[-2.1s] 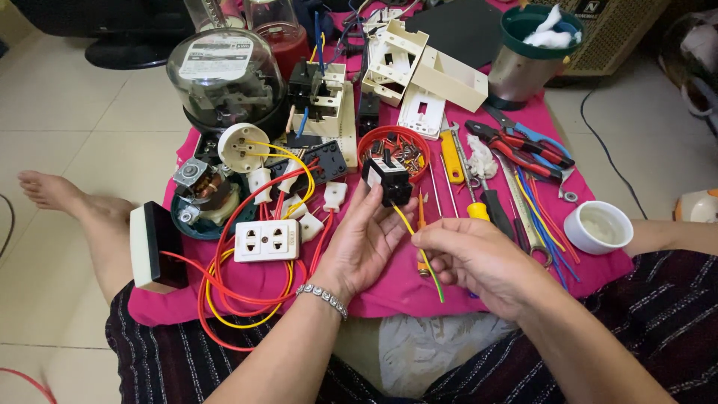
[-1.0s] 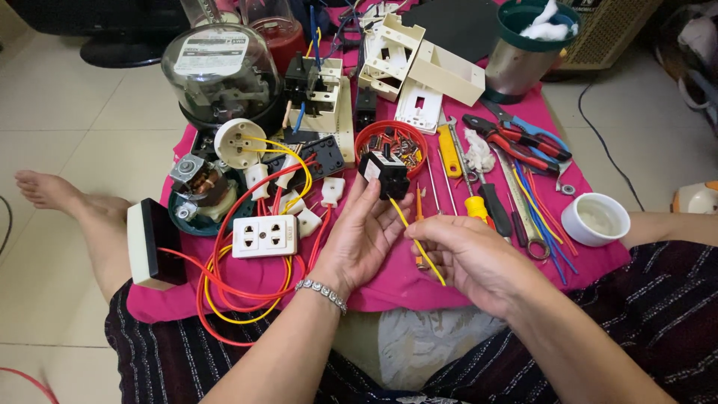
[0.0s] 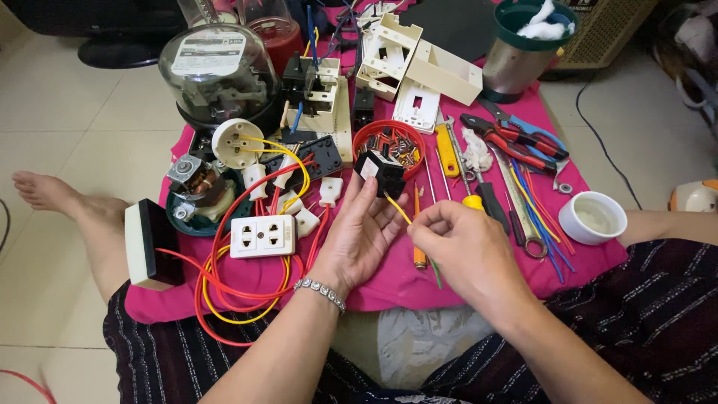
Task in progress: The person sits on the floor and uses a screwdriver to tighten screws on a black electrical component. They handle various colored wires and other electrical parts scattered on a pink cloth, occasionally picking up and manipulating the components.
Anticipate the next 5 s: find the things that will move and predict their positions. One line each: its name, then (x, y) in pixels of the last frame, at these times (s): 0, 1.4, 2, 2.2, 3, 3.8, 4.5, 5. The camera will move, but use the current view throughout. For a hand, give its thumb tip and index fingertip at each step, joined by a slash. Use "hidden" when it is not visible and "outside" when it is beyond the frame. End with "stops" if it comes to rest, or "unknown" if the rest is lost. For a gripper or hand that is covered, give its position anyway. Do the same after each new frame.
small black circuit breaker with white label: (380, 175) (379, 173) (383, 177) (387, 184) (377, 198) (381, 191) stops
short yellow-green wire: (414, 230) (404, 214) (411, 207) (416, 214) (438, 197) (421, 187) (437, 190) (428, 192)
left hand: (373, 178)/(360, 162) (372, 180)/(358, 161) (360, 173)/(378, 175) (359, 171)/(384, 184) (369, 163)/(372, 189) (359, 151)/(382, 186) (365, 153)/(384, 180) (364, 162)/(374, 175)
right hand: (417, 237)/(416, 233) (409, 230)/(411, 224) (422, 225)/(416, 218) (431, 227)/(424, 221) (447, 206)/(441, 197) (434, 203)/(426, 194) (440, 198)/(435, 192) (441, 198)/(435, 200)

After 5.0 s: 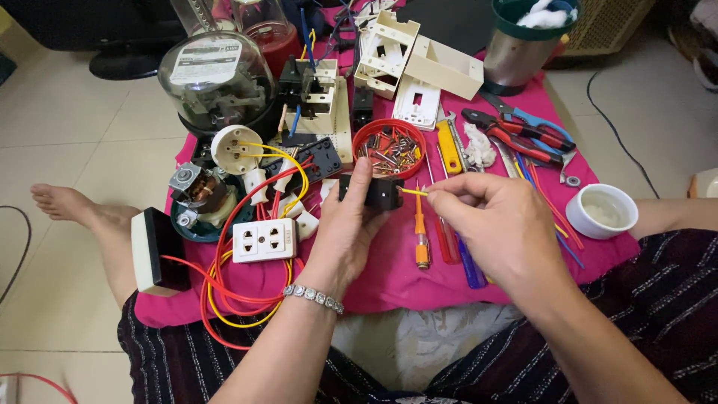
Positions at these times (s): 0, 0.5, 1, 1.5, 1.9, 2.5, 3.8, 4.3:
small black circuit breaker with white label: (375, 193) (380, 189) (375, 183) (359, 200) (355, 198) (357, 192) (366, 196) (368, 197)
short yellow-green wire: (423, 193) (435, 188) (430, 211) (420, 220) stops
orange tester screwdriver: (420, 227) (420, 227) (420, 227) (408, 223) (422, 226) (425, 191) (421, 183) (425, 179)
left hand: (360, 164)/(372, 177) (350, 166)/(377, 177) (354, 166)/(366, 179) (319, 174)/(367, 195) (312, 175)/(363, 182) (322, 179)/(368, 195) (337, 179)/(374, 189) (338, 179)/(374, 192)
right hand: (438, 199)/(433, 200) (439, 194)/(435, 180) (449, 213)/(446, 193) (409, 244)/(415, 211) (440, 215)/(418, 202) (404, 200)/(405, 175) (411, 191)/(407, 177) (415, 186)/(410, 174)

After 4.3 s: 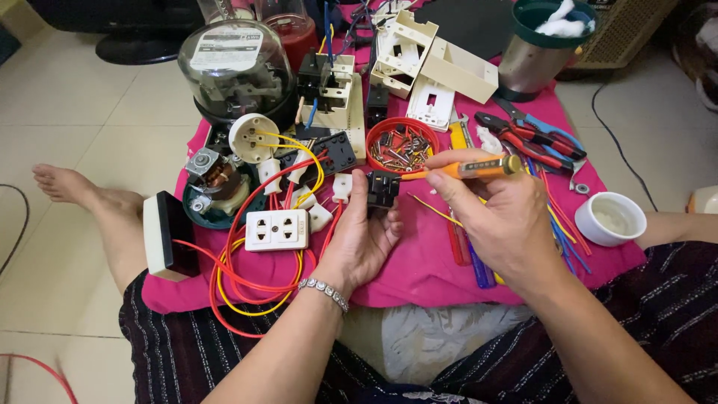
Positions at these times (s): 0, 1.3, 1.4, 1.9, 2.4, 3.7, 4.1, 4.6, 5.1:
orange tester screwdriver: (462, 171) (460, 172) (467, 160) (468, 144) (457, 159) (462, 154) (467, 157) (457, 185) (439, 204)
left hand: (354, 172)/(388, 187) (357, 170)/(388, 186) (358, 171)/(389, 186) (347, 164)/(384, 189) (341, 166)/(382, 189) (338, 168)/(383, 194) (336, 168)/(380, 193) (350, 177)/(375, 175) (359, 179)/(379, 177)
right hand: (436, 181)/(431, 169) (434, 184)/(430, 172) (441, 172)/(435, 170) (446, 148)/(440, 147) (426, 170)/(426, 161) (439, 156)/(432, 156) (434, 159)/(435, 151) (456, 213)/(442, 187) (444, 219)/(432, 199)

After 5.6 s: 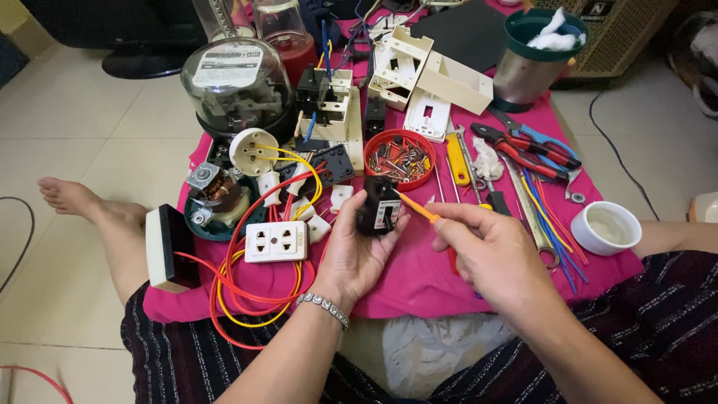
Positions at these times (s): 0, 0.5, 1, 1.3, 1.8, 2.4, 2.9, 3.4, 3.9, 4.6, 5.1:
orange tester screwdriver: (435, 219) (449, 234) (443, 232) (446, 228) (444, 234) (455, 232) (452, 230) (455, 228) (454, 228) (451, 227) (454, 218)
left hand: (361, 190)/(379, 195) (367, 194)/(384, 192) (371, 196)/(387, 189) (375, 197)/(389, 186) (379, 192)/(386, 187) (383, 189)/(389, 180) (385, 193)/(391, 179) (386, 194)/(392, 180) (385, 199)/(390, 183) (374, 194)/(377, 187) (374, 191)/(378, 187)
right hand: (447, 226)/(435, 208) (460, 223)/(434, 220) (455, 235)/(435, 225) (448, 240)/(438, 216) (456, 238)/(435, 229) (449, 248)/(446, 218) (448, 247)/(441, 222) (455, 249)/(449, 221) (455, 246)/(443, 219) (455, 246)/(445, 211) (463, 232)/(452, 208)

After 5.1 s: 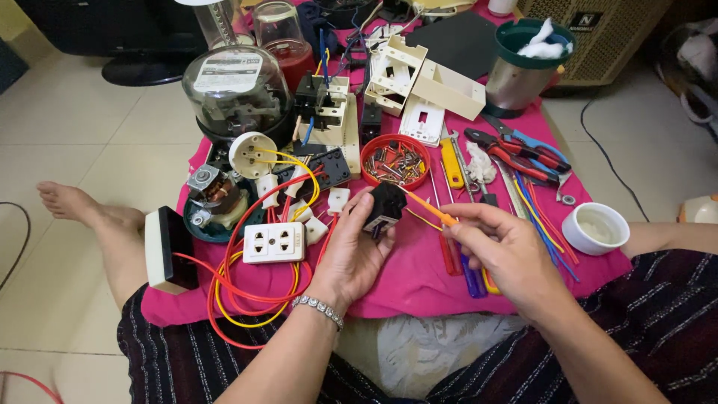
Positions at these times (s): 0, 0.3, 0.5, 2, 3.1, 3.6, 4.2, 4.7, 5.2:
small black circuit breaker with white label: (385, 209) (378, 211) (380, 212) (379, 208) (376, 209) (376, 213) (380, 218) (367, 208) (366, 208)
orange tester screwdriver: (445, 219) (440, 226) (439, 225) (475, 208) (476, 209) (462, 215) (471, 201) (429, 241) (398, 255)
left hand: (368, 192)/(372, 189) (358, 190)/(369, 190) (365, 189)/(370, 187) (366, 199)/(375, 196) (357, 200)/(373, 195) (361, 202)/(372, 199) (370, 197)/(372, 203) (345, 187)/(365, 188) (331, 189)/(361, 199)
right hand: (454, 232)/(444, 209) (451, 239)/(441, 217) (451, 237)/(443, 215) (483, 197)/(455, 201) (441, 213)/(440, 194) (427, 222)/(423, 202) (435, 215)/(432, 204) (436, 246)/(406, 224) (435, 235)/(433, 221)

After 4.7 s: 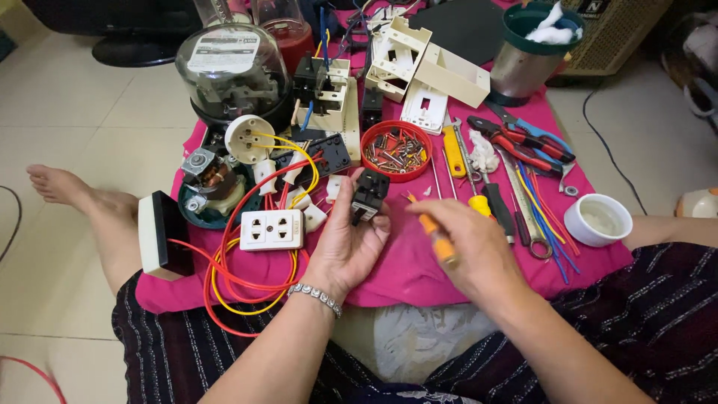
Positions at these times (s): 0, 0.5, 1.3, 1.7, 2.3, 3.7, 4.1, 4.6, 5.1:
small black circuit breaker with white label: (368, 195) (367, 195) (380, 187) (389, 188) (380, 189) (394, 198) (395, 198) (395, 197) (370, 181)
short yellow-green wire: (427, 207) (427, 207) (477, 169) (452, 180) (452, 200) (424, 231) (425, 229) (427, 229) (412, 200)
orange tester screwdriver: (432, 230) (399, 244) (399, 244) (399, 244) (399, 244) (480, 185) (477, 188) (495, 182) (403, 229)
left hand: (346, 173)/(366, 175) (331, 175)/(362, 186) (374, 186)/(375, 180) (413, 216)/(391, 169) (396, 212)/(374, 175) (406, 224)/(395, 178) (406, 225)/(400, 180) (405, 222)/(398, 178) (388, 202)/(365, 164)
right hand: (439, 235)/(408, 212) (437, 224)/(436, 210) (472, 177)/(467, 152) (447, 185)/(439, 178) (449, 198)/(445, 186) (468, 182)/(456, 173) (463, 184)/(451, 179) (480, 177)/(464, 171) (424, 242)/(397, 227)

